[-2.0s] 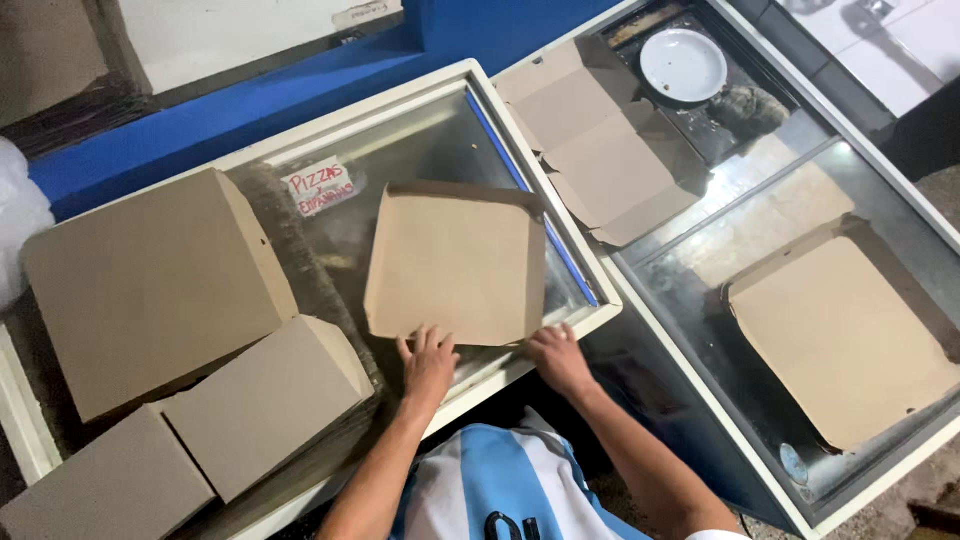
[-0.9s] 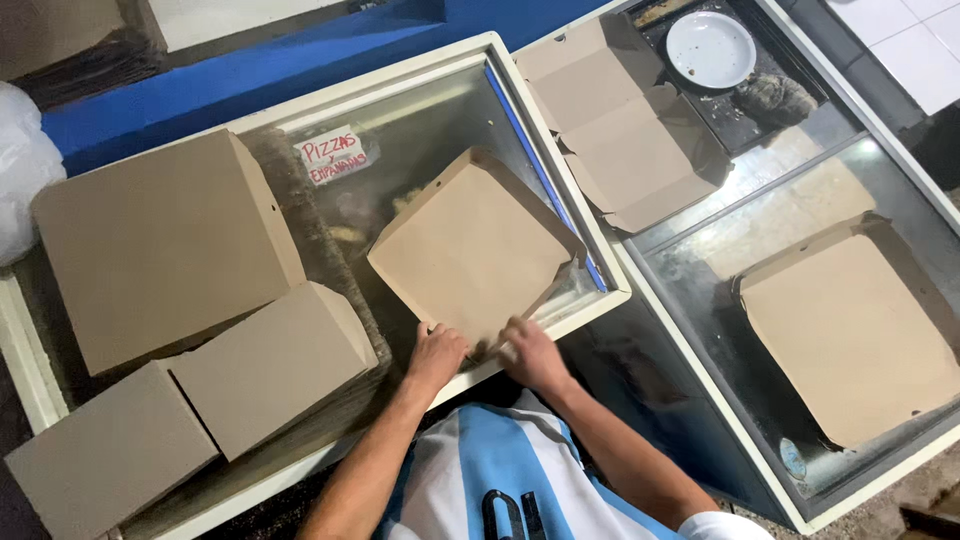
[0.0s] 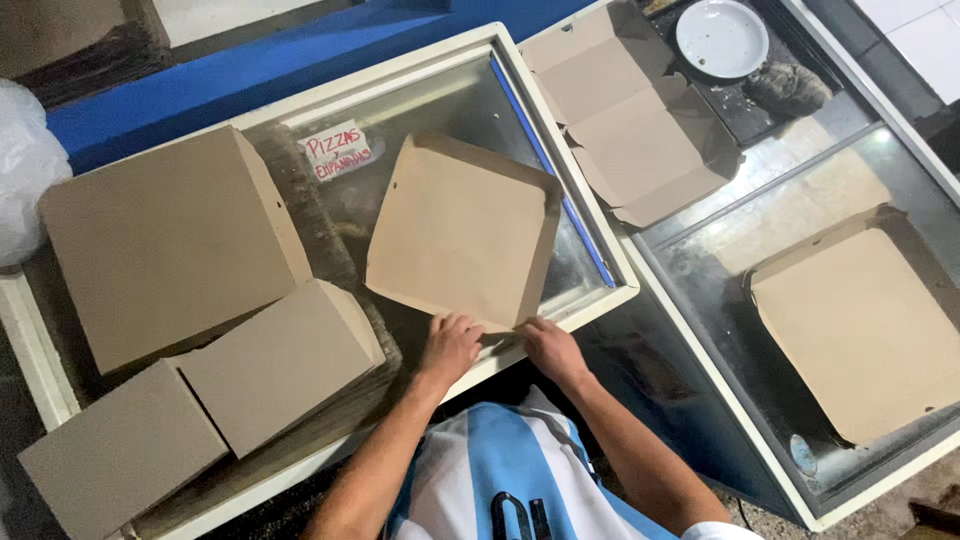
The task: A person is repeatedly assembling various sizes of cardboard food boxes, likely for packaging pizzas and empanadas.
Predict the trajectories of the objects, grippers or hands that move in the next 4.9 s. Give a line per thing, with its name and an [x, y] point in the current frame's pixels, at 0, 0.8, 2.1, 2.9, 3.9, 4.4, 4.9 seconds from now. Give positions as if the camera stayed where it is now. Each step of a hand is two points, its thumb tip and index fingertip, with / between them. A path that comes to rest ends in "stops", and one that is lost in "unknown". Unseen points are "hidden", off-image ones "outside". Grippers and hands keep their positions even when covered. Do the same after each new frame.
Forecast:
large brown cardboard pizza box tray: [463, 234] [459, 251] [464, 242] [477, 244] [723, 291] [920, 335] [898, 328]
left hand: [481, 343]/[483, 331] [462, 346]/[464, 340] [492, 356]/[493, 347] [432, 320]/[407, 289] [602, 284]/[599, 280] [807, 279]/[802, 259] [839, 336]/[847, 279]
right hand: [525, 341]/[525, 337] [527, 322]/[522, 320] [521, 344]/[521, 337] [557, 310]/[567, 283] [770, 405]/[788, 393] [914, 438]/outside [847, 396]/[906, 383]

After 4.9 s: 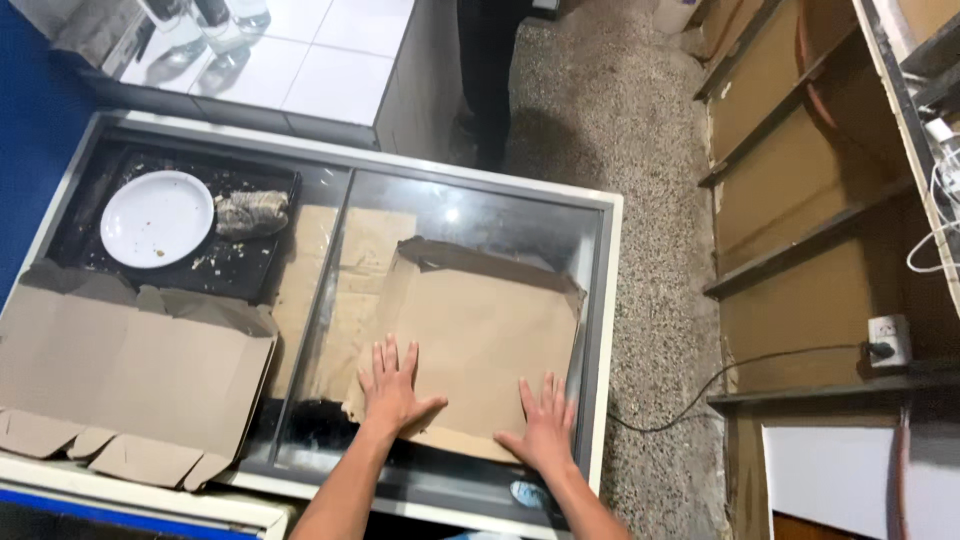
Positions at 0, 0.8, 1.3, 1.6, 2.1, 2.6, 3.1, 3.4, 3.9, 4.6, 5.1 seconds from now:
large brown cardboard pizza box tray: [474, 351] [432, 357] stops
left hand: [444, 402]/[414, 343] [394, 473]/[392, 461] outside outside outside outside outside outside outside outside outside
right hand: [496, 437]/[523, 378] [451, 454]/[456, 456] outside outside outside outside outside outside outside outside outside

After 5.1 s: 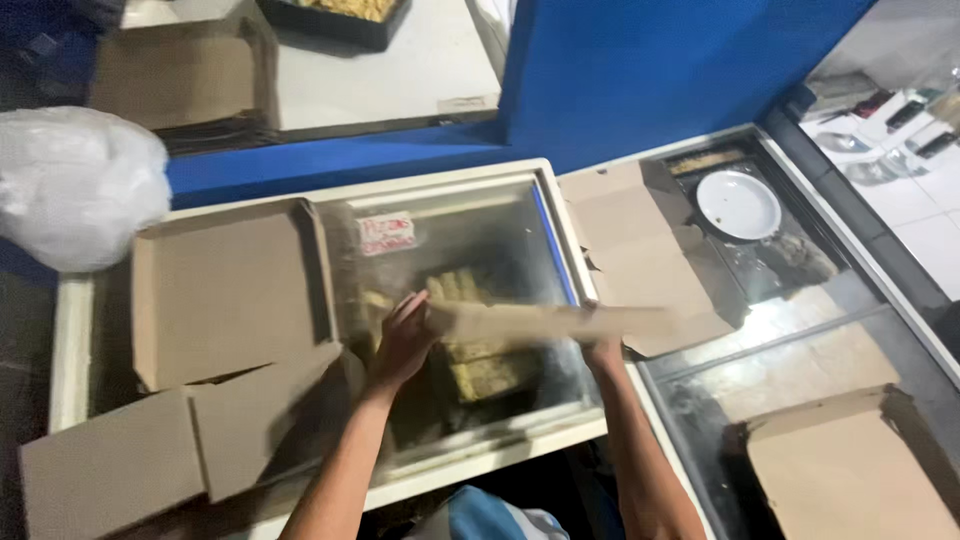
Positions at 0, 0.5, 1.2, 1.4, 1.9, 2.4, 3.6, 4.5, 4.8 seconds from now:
large brown cardboard pizza box tray: [540, 321] [489, 329] [486, 342] [485, 342] [483, 341] [492, 327] [495, 340] [501, 335] [505, 333]
left hand: [436, 332]/[435, 318] [393, 354]/[418, 361] [471, 374]/[455, 362] [560, 419]/[545, 408] [549, 427]/[535, 433] [541, 425]/[540, 425] [562, 394]/[552, 395] [511, 438]/[508, 445] [510, 451]/[513, 437]
right hand: [566, 329]/[575, 295] [555, 316]/[564, 291] [570, 402]/[564, 392] [563, 401]/[566, 398] [546, 416]/[550, 410] [548, 404]/[549, 403] [577, 396]/[562, 386] [529, 425]/[524, 419] [531, 424]/[525, 420]

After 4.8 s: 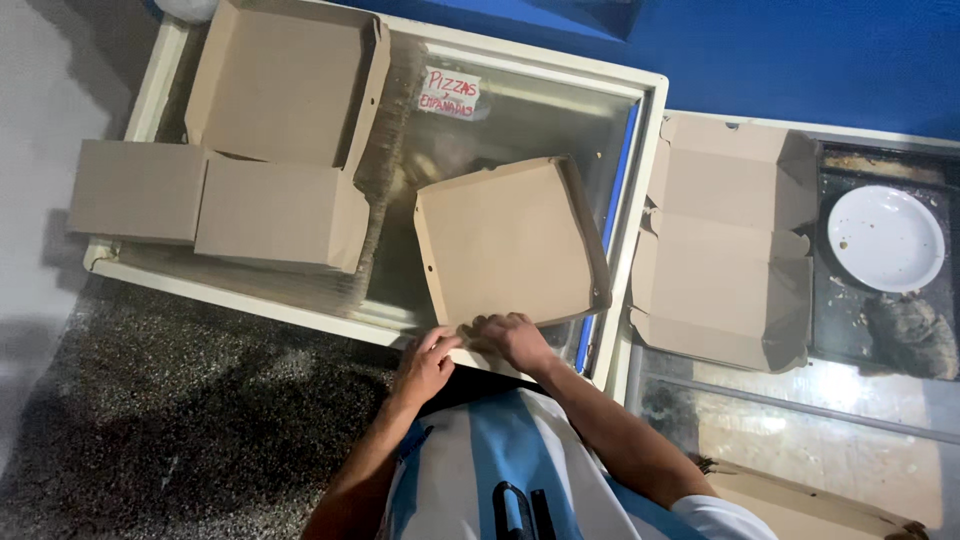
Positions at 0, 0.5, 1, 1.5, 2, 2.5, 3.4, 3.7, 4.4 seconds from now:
large brown cardboard pizza box tray: [510, 249] [499, 254] [520, 242] [511, 247] [509, 245] [517, 249] [479, 223] [474, 239] [486, 245]
left hand: [448, 352]/[459, 342] [447, 326]/[444, 324] [519, 326]/[511, 325] [447, 318]/[438, 314] [447, 338]/[440, 334] [421, 336]/[429, 334] [411, 281]/[422, 279] [449, 317]/[446, 318] [414, 311]/[408, 311]
right hand: [484, 341]/[482, 336] [514, 343]/[516, 340] [529, 341]/[524, 329] [528, 332]/[533, 318] [459, 336]/[459, 329] [462, 329]/[460, 326] [491, 332]/[487, 328] [468, 331]/[470, 317] [483, 323]/[480, 318]

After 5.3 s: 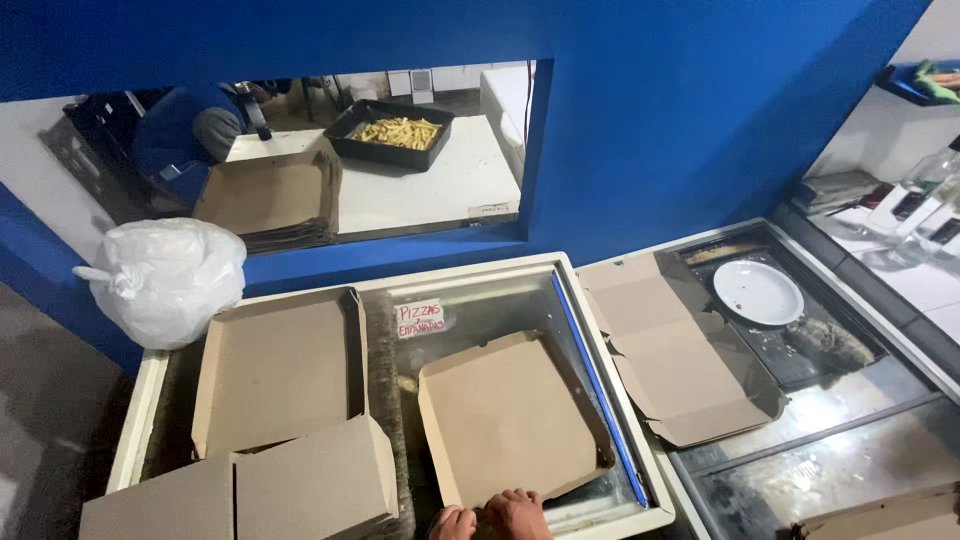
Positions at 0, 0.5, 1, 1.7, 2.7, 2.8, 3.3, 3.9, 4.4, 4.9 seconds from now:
large brown cardboard pizza box tray: [513, 422] [512, 413] [510, 415] [768, 479] outside outside outside outside stops
left hand: [472, 529]/[471, 525] [460, 504]/[446, 473] [437, 486]/[434, 467] [606, 459]/[604, 442] [849, 537]/[845, 523] [846, 535]/[845, 523] [852, 528]/[859, 502] outside/[841, 496] outside outside
right hand: [488, 506]/[490, 507] [503, 489]/[511, 497] [601, 448]/[603, 439] outside outside outside outside outside outside outside

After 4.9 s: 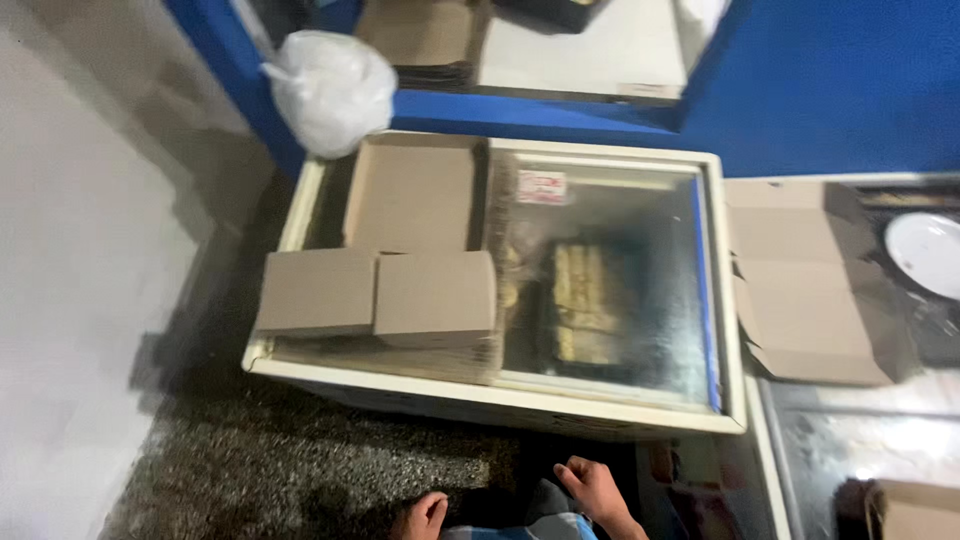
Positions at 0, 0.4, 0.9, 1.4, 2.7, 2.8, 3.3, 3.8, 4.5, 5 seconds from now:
large brown cardboard pizza box tray: [420, 195] [420, 195] [420, 195] [427, 198] [616, 258] [616, 270] [608, 282] [604, 287] [606, 290] [597, 285]
left hand: [447, 497]/[450, 496] [421, 420]/[425, 421] [335, 224]/[324, 214] [345, 217]/[350, 218] [547, 273]/[547, 250] [555, 286]/[552, 263] [610, 353]/[610, 340] [656, 363]/[645, 369] [656, 359]/[646, 366] [573, 357]/[572, 361]
right hand: [556, 465]/[576, 485] [528, 366]/[544, 385] [493, 232]/[499, 229] [498, 230]/[495, 237] [697, 334]/[691, 333] [699, 341]/[692, 340] [690, 362]/[693, 334] [676, 373]/[678, 373] [685, 381]/[694, 380] [697, 359]/[693, 346]

